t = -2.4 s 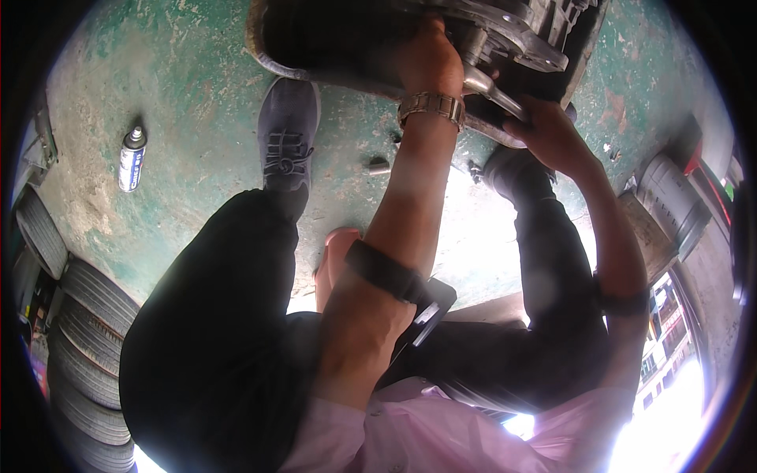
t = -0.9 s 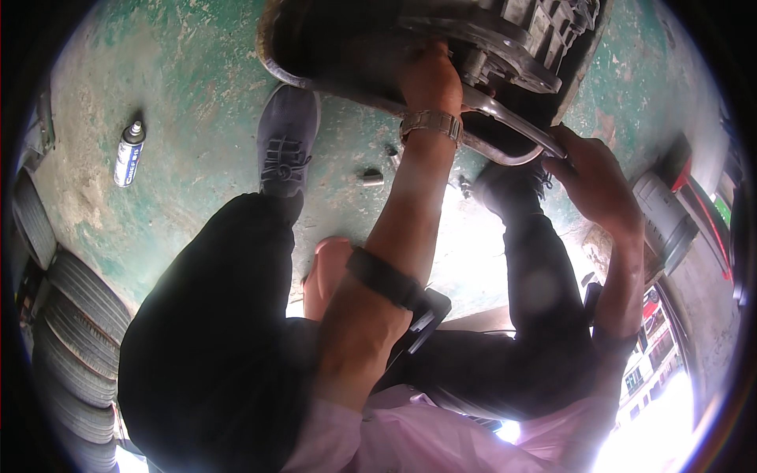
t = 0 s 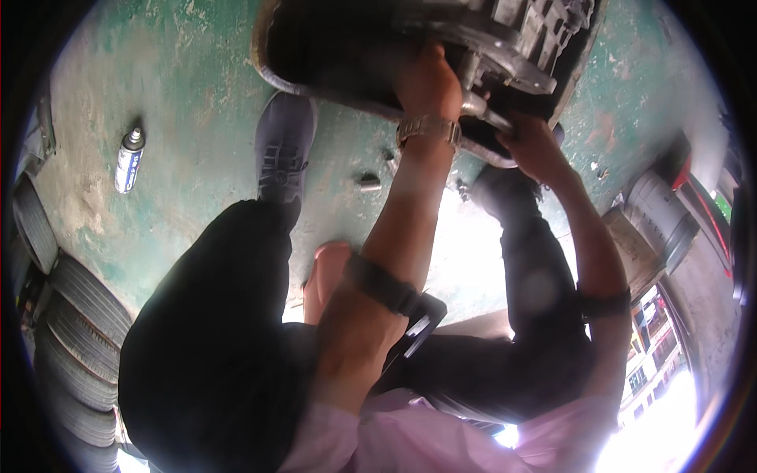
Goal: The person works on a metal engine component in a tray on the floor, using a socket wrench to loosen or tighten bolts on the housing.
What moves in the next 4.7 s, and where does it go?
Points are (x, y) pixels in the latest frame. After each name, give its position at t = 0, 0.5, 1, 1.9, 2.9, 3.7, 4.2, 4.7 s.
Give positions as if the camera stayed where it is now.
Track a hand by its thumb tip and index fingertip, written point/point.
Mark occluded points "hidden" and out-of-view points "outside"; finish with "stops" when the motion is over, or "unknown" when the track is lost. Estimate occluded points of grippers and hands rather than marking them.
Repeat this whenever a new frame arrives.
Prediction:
silver ratchet socket wrench: (490, 116) (505, 130) (511, 130) (501, 125) (511, 123) hidden (587, 469) outside
left hand: (436, 60)/(432, 56) (444, 60)/(436, 63) (438, 55)/(441, 53) (445, 56)/(441, 47) (483, 103)/(479, 70) unknown
right hand: (500, 133)/(505, 117) (569, 184)/(560, 139) (579, 180)/(573, 144) (548, 164)/(551, 154) (555, 158)/(561, 150) outside/(624, 448) (549, 456)/(544, 426) (529, 465)/(537, 438)

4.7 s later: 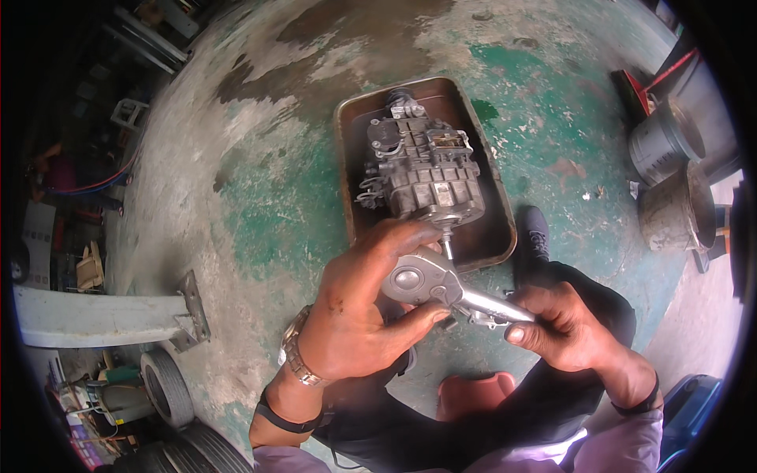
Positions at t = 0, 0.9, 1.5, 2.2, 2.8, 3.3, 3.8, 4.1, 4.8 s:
silver ratchet socket wrench: (467, 297) (472, 303) (476, 304) (477, 291) (472, 266) (485, 263) (475, 233) (476, 229) (463, 226)
left hand: (440, 308)/(433, 233) (443, 296)/(427, 235) (446, 294)/(431, 233) (402, 241)/(427, 222) (427, 219)/(428, 219) (446, 246)/(450, 250) (442, 231)/(443, 229) (444, 231)/(441, 227) (437, 233)/(440, 227)
right hand: (508, 336)/(505, 321) (504, 343)/(502, 320) (506, 344)/(505, 317) (508, 335)/(505, 327) (512, 298)/(509, 270) (520, 268)/(516, 258) (492, 225)/(488, 220) (491, 220)/(487, 214) (467, 220)/(462, 210)

